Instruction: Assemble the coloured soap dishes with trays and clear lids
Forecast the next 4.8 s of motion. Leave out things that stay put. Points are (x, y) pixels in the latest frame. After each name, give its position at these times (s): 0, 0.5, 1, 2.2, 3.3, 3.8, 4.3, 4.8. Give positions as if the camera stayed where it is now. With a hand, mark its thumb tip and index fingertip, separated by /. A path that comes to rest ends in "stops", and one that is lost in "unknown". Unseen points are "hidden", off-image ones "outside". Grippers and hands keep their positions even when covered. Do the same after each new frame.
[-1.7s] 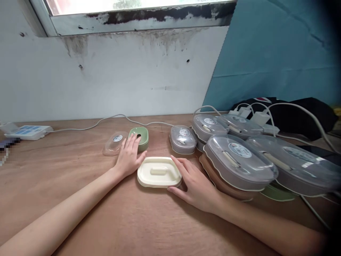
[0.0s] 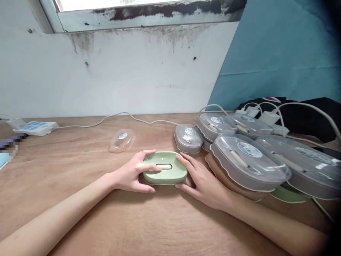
cream soap dish base: (164, 167) (162, 168) (161, 169) (163, 170) (162, 160) (162, 160) (180, 127) hidden
green soap dish tray: (165, 168) (163, 169) (161, 171) (163, 173) (163, 163) (163, 162) (182, 130) (189, 131)
clear lid with sticker: (121, 141) (123, 139) (158, 148) (164, 167) (163, 157) (163, 156) (182, 124) (190, 124)
left hand: (153, 191)/(162, 171) (130, 145)/(125, 135) (148, 158)/(155, 144) (153, 191)/(164, 162) (145, 155)/(148, 138) (162, 183)/(157, 140) (181, 146)/(169, 112) (180, 148)/(169, 119)
right hand: (177, 182)/(174, 156) (179, 182)/(173, 157) (178, 183)/(175, 153) (178, 183)/(175, 155) (176, 190)/(172, 164) (178, 191)/(166, 165) (179, 180)/(181, 148) (181, 185)/(172, 166)

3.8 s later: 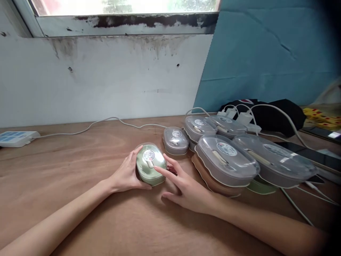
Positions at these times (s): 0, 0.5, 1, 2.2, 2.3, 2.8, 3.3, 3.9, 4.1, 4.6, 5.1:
cream soap dish base: (150, 164) (168, 131) hidden hidden hidden hidden hidden (150, 146) (141, 162) (152, 178) (152, 178)
green soap dish tray: (151, 166) (168, 134) (176, 134) (176, 134) (176, 134) (176, 134) (176, 134) (149, 152) (140, 169) (155, 185) (154, 181)
clear lid with sticker: (151, 161) (168, 128) (176, 128) (176, 128) (176, 128) (176, 128) (176, 128) (149, 147) (140, 163) (152, 172) (111, 148)
left hand: (151, 188)/(145, 145) (168, 149)/(156, 117) (168, 151)/(157, 123) (144, 192)/(154, 175) (144, 193)/(154, 175) (145, 193)/(155, 176) (173, 136)/(157, 119) (143, 164)/(147, 148) (132, 188)/(136, 169) (137, 181)/(137, 169) (115, 157)/(111, 152)
right hand: (166, 195)/(154, 169) (168, 183)/(168, 151) (169, 188)/(160, 169) (166, 194)/(154, 177) unknown

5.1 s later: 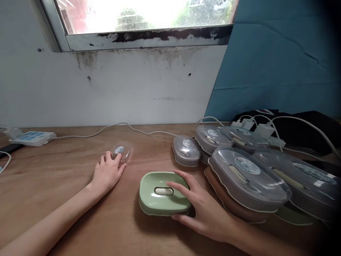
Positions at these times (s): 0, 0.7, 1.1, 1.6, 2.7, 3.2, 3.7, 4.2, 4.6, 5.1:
cream soap dish base: (164, 191) (163, 189) (155, 196) (165, 181) (167, 161) (164, 154) stops
green soap dish tray: (164, 193) (164, 191) (159, 172) (140, 155) stops
clear lid with sticker: (120, 154) (113, 158) (113, 158) (113, 158) (113, 158) (113, 158) (113, 158) (113, 158) (113, 158) hidden
grey soap dish tray: (186, 154) (186, 154) (186, 154) (186, 154) (186, 154) (186, 154) (174, 207) (171, 199) (160, 195) (159, 195)
clear lid with sticker: (186, 146) (186, 146) (186, 146) (186, 146) (186, 146) (186, 146) (176, 196) (171, 193) (131, 131) (117, 153)
left hand: (123, 163)/(120, 158) (154, 213)/(161, 178) (152, 176)/(152, 165) (139, 166)/(137, 158) (165, 182)/(167, 165) (184, 162)/(182, 148) (176, 221)/(178, 203) (170, 225)/(169, 178) (131, 156)/(123, 133) (122, 158)/(115, 147)
right hand: (176, 216)/(166, 187) (177, 214)/(171, 170) (174, 204)/(181, 159) (176, 197)/(172, 182) (175, 197)/(170, 181) (176, 198)/(174, 192) (179, 228)/(174, 196) (171, 223)/(188, 163) (175, 213)/(177, 165) (176, 209)/(167, 190)

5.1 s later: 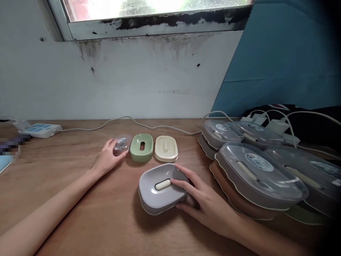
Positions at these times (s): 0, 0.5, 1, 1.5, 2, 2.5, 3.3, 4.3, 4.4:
grey soap dish tray: (163, 188) (167, 184) (167, 184) (167, 184) (173, 186) (144, 150) (147, 142) stops
cream soap dish base: (163, 185) (167, 182) (167, 182) (166, 183) (174, 184) (166, 190) (153, 205) (172, 144) (172, 144)
left hand: (126, 151)/(119, 140) (128, 155)/(120, 144) (129, 155)/(124, 142) (146, 171)/(140, 142) (164, 205)/(171, 182) (140, 158)/(142, 151) (151, 149)/(147, 147) (131, 134)/(121, 141) (131, 136)/(122, 140)
right hand: (179, 202)/(171, 183) (180, 202)/(173, 179) (180, 201)/(173, 178) (180, 202)/(176, 166) (185, 189)/(189, 154) (195, 195)/(182, 184) (179, 226)/(176, 223) (190, 165)/(179, 159) (188, 164)/(178, 158)

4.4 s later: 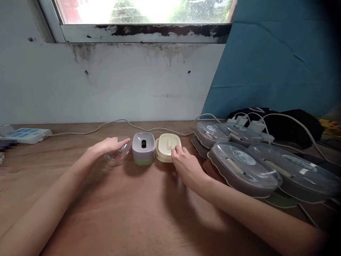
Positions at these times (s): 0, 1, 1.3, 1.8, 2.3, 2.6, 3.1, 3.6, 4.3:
clear lid with sticker: (118, 151) (123, 147) (124, 146) (123, 148) (121, 149) hidden hidden hidden hidden
grey soap dish tray: (243, 173) (243, 173) (243, 173) (229, 171) (173, 202) (166, 193) (166, 192) (165, 174) (147, 135)
clear lid with sticker: (244, 164) (244, 164) (244, 164) (227, 162) (171, 194) (121, 137) (122, 143) stops
cream soap dish base: hidden hidden hidden hidden hidden (164, 190) (165, 189) (150, 206) (162, 204)
right hand: (185, 163)/(175, 158) (181, 159)/(173, 155) (192, 165)/(190, 150) (224, 177)/(223, 157) (183, 217)/(181, 165) (177, 216)/(164, 183) (181, 213)/(172, 173) (178, 212)/(178, 162) (179, 226)/(175, 214)

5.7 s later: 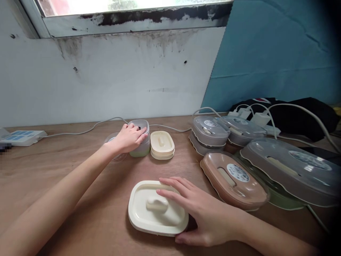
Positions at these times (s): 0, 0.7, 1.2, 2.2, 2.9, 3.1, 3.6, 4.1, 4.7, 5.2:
grey soap dish tray: (139, 132) (137, 133) (135, 136) stops
cream soap dish base: (158, 207) (171, 142) (161, 140) (178, 139) (182, 139) stops
pink soap dish tray: (233, 181) (233, 181) (233, 181) (233, 181) (169, 201) (166, 193) (161, 191) (160, 190) (169, 185) (145, 127)
clear lid with sticker: (235, 176) (235, 176) (235, 176) (235, 176) (167, 192) (163, 184) (112, 141) (112, 142) (110, 144) (110, 144)
cream soap dish base: (226, 177) hidden hidden hidden hidden (155, 186) (158, 188) (158, 187) (157, 211) (160, 203)
left hand: (146, 134)/(146, 131) (145, 137)/(146, 135) (145, 140)/(145, 137) (145, 142)/(145, 137) (148, 221)/(179, 186) (157, 213)/(177, 172) (119, 136)/(106, 130) (123, 149)/(111, 134) (154, 189)/(171, 168) (151, 211)/(161, 187)
right hand: (181, 242)/(157, 194) (169, 155)/(177, 136) (154, 147)/(168, 138) (180, 153)/(185, 133) (181, 219)/(170, 169) (176, 206)/(176, 155) (178, 215)/(164, 191) (175, 213)/(163, 195) (187, 216)/(167, 193) (144, 146)/(138, 133)

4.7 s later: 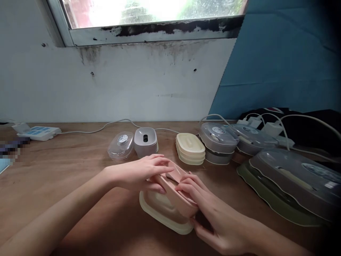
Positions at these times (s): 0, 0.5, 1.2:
pink soap dish tray: (176, 188) (156, 130) (143, 135)
cream soap dish base: (164, 211) (168, 203) (168, 204)
left hand: (161, 190)/(179, 171) (158, 211)/(168, 189) (159, 210)/(166, 192)
right hand: (194, 219)/(175, 194) (154, 148)/(148, 135) (141, 147)/(138, 138)

